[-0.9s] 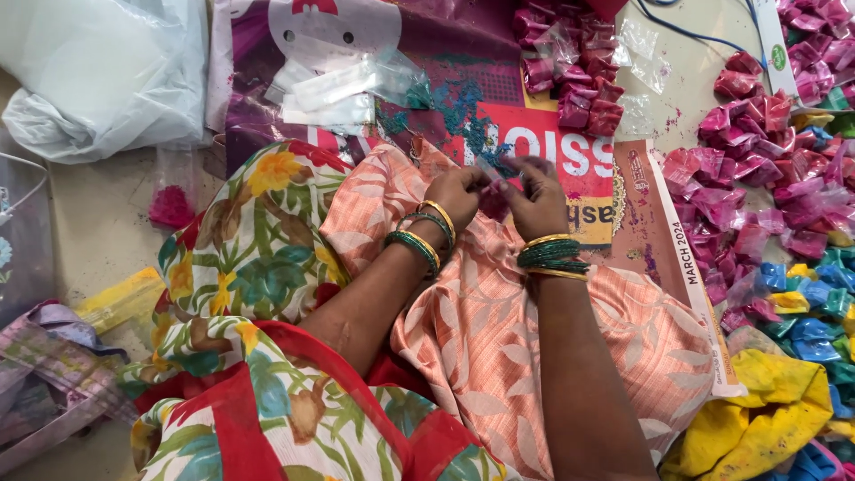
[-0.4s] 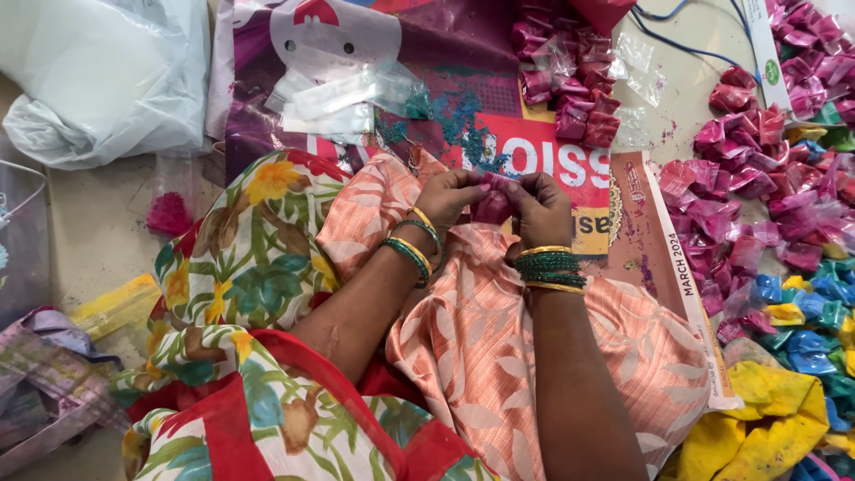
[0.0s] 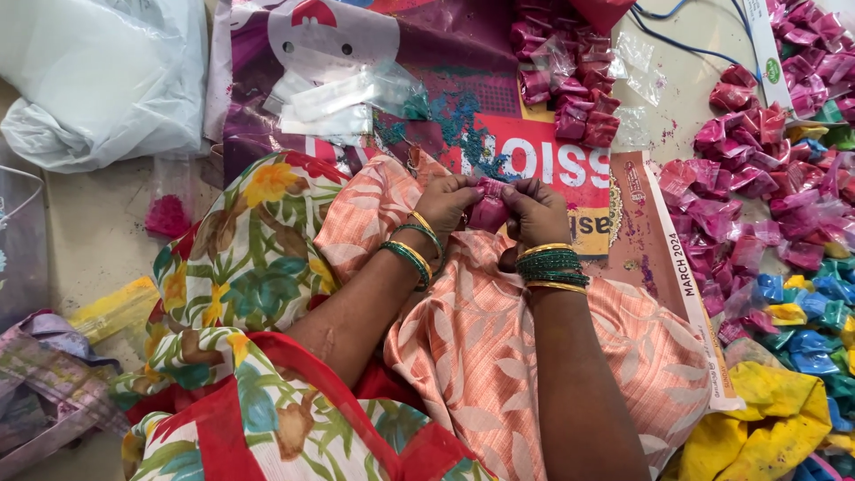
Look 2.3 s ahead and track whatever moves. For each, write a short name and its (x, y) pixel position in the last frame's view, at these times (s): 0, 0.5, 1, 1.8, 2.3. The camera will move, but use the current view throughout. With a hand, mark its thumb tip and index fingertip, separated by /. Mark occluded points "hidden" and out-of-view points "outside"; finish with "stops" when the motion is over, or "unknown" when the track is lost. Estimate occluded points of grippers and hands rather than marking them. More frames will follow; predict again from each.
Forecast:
small plastic packet of magenta powder: (489, 208) (490, 211) (490, 206) (479, 221) (479, 224)
left hand: (481, 187)/(489, 183) (489, 181)/(491, 185) (481, 184)/(485, 184) (483, 201)/(482, 206) (484, 207)/(486, 211)
right hand: (509, 188)/(510, 188) (502, 186)/(504, 183) (484, 214)/(487, 195) (489, 218)/(488, 211) (477, 253)/(488, 221)

